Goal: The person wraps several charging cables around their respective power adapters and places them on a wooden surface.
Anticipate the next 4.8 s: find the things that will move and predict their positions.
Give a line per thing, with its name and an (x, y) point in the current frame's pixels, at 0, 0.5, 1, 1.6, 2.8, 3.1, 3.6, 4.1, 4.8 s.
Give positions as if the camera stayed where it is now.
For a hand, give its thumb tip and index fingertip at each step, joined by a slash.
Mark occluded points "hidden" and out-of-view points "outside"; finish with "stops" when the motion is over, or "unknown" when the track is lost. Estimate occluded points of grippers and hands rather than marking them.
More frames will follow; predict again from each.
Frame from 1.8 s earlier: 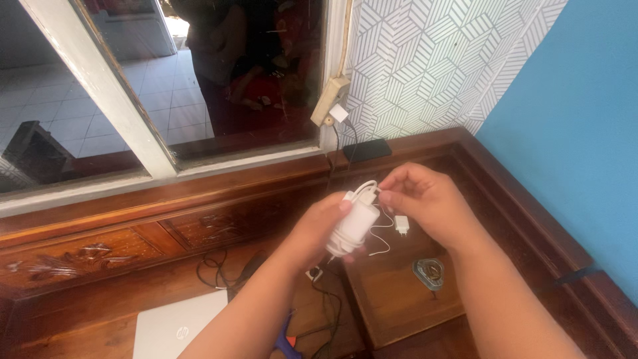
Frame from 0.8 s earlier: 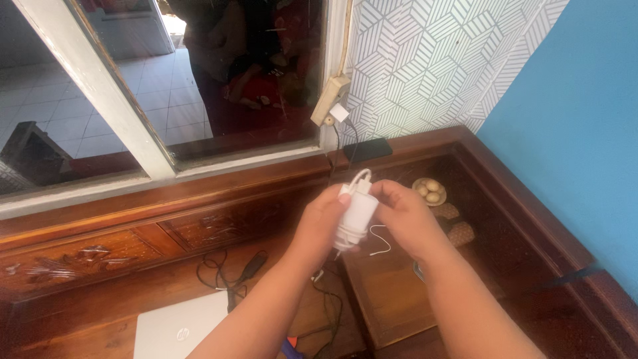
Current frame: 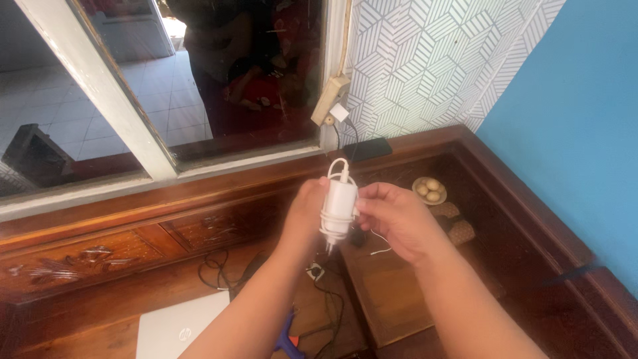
white charger wrapped in white cable: (339, 206) (338, 212) (340, 215) (341, 215) (344, 228) (343, 231) (341, 216) (342, 227) (336, 234)
left hand: (320, 179)/(334, 189) (324, 188)/(347, 196) (344, 212)/(356, 201) (339, 213)/(357, 201) (350, 218)/(359, 210) (355, 215)/(361, 212) (342, 220)/(351, 201) (351, 226)/(357, 207) (346, 233)/(358, 214)
right hand: (362, 202)/(360, 199) (354, 195)/(354, 191) (356, 200)/(359, 195) (363, 208)/(354, 196) (368, 226)/(362, 218) (366, 232)/(364, 219) (367, 222)/(358, 216) (358, 224)/(357, 213) (363, 231)/(350, 209)

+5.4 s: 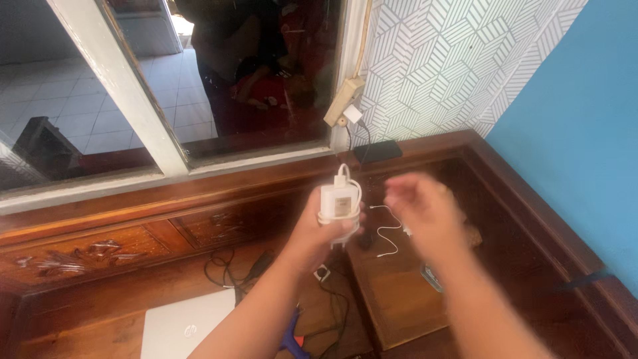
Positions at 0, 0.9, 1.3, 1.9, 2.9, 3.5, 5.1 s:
white charger wrapped in white cable: (341, 204) (342, 218) (385, 212) (407, 142) (326, 159) (334, 157) (338, 149)
square white power adapter: (407, 228) (407, 228) (407, 228) (407, 228) (407, 228) (407, 228) (423, 207)
short white cable: (384, 229) (384, 229) (384, 229) (384, 229) (384, 229) (392, 186) (381, 173)
left hand: (349, 220)/(343, 189) (344, 235)/(339, 218) (356, 241)/(349, 233) (367, 204)/(361, 197) (317, 172)/(311, 170) (319, 164)/(322, 169) (356, 267)/(354, 256)
right hand: (387, 201)/(388, 184) (352, 234)/(356, 221) (390, 228)/(390, 225) (409, 149)/(412, 149) (350, 232)/(351, 224) (376, 256)/(377, 256) (414, 214)/(428, 202)

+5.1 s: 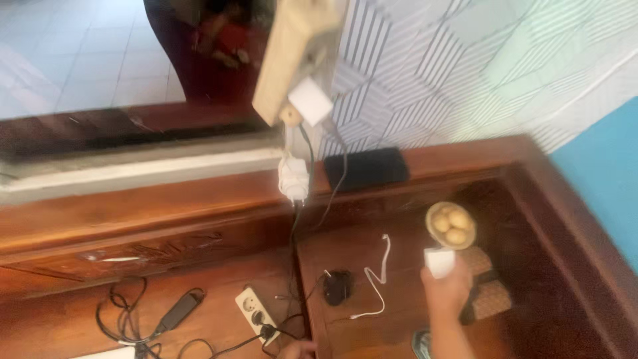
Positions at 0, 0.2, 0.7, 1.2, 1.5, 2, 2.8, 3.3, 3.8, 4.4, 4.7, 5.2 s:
square white power adapter: (439, 262) (482, 253) hidden hidden outside outside hidden outside outside outside outside outside
left hand: (323, 358)/(324, 335) (313, 350)/(315, 320) unknown
right hand: (424, 270)/(446, 255) (462, 275)/(496, 234) unknown

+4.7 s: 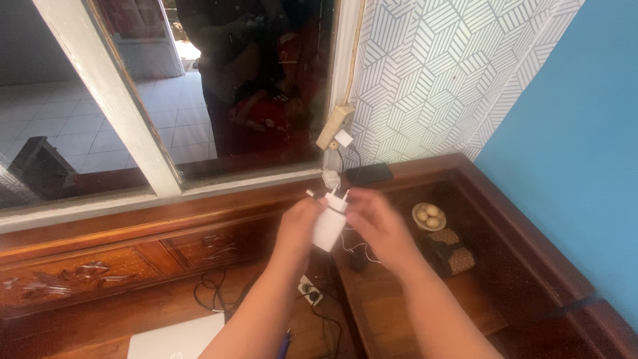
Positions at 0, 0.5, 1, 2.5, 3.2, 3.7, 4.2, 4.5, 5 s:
square white power adapter: (330, 223) (328, 214) (339, 216) (360, 214) (345, 168) (346, 165) (344, 165) (342, 165) (336, 158)
black charging cable: (336, 209) (339, 225) (340, 196) (367, 225) (354, 166) (353, 173) (341, 165) (341, 165) (341, 160)
left hand: (321, 201)/(328, 209) (312, 197)/(334, 199) (341, 211)/(340, 202) (341, 197)/(353, 177) (330, 153)/(335, 131) (332, 146)/(341, 135) (342, 154)/(343, 145) (342, 158)/(339, 147) (340, 156)/(330, 147)
right hand: (351, 219)/(351, 203) (377, 207)/(373, 207) (361, 190)/(369, 189) (368, 191)/(367, 190) (354, 143)/(355, 144) (354, 139)/(345, 139) (347, 138)/(344, 136) (341, 143)/(347, 137) (340, 176)/(353, 167)

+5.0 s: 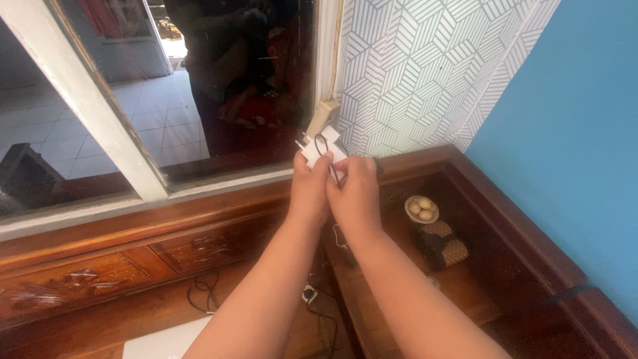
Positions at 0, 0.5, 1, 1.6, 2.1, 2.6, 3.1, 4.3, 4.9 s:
square white power adapter: (323, 158) (326, 166) (316, 163) (324, 183) (333, 186) (335, 197) (313, 171) (321, 170) (329, 179)
black charging cable: (328, 160) (329, 167) (323, 175) (324, 186) (328, 186) (330, 193) (314, 182) (326, 184) (332, 187)
left hand: (327, 155)/(317, 145) (331, 166)/(324, 154) (320, 159)/(312, 146) (326, 186)/(314, 161) (334, 188)/(338, 177) (335, 203)/(338, 192) (316, 173)/(312, 154) (325, 171)/(320, 158) (334, 179)/(322, 166)
right hand: (327, 176)/(340, 166) (336, 182)/(339, 175) (341, 210)/(334, 199) (364, 204)/(364, 200) (347, 208)/(342, 205) (332, 160)/(336, 153) (342, 225)/(329, 212) (340, 214)/(330, 219) (338, 200)/(330, 213)

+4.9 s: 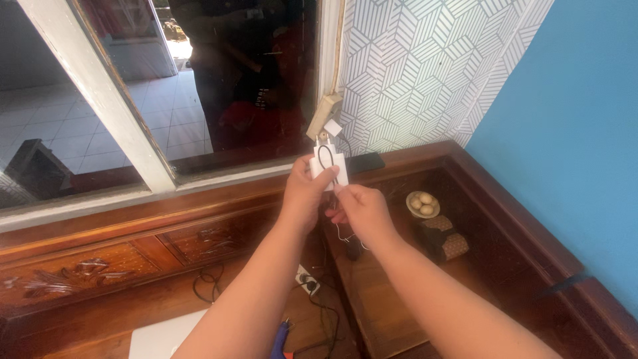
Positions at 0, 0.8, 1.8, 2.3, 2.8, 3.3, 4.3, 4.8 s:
square white power adapter: (329, 169) (329, 174) (310, 167) (328, 182) (322, 184) (321, 163) (323, 240) (319, 222)
black charging cable: (332, 177) (335, 179) (315, 182) (326, 190) (322, 190) (324, 168) (326, 243) (329, 218)
left hand: (334, 168)/(322, 157) (328, 173)/(327, 167) (315, 170)/(311, 159) (332, 188)/(333, 173) (325, 193)/(319, 176) (327, 169)/(311, 162) (333, 224)/(331, 222) (331, 227)/(329, 220)
right hand: (338, 189)/(330, 201) (331, 199)/(342, 214) (345, 220)/(337, 211) (351, 203)/(347, 201) (369, 174)/(373, 173) (329, 194)/(324, 197) (339, 237)/(338, 230) (344, 215)/(350, 204)

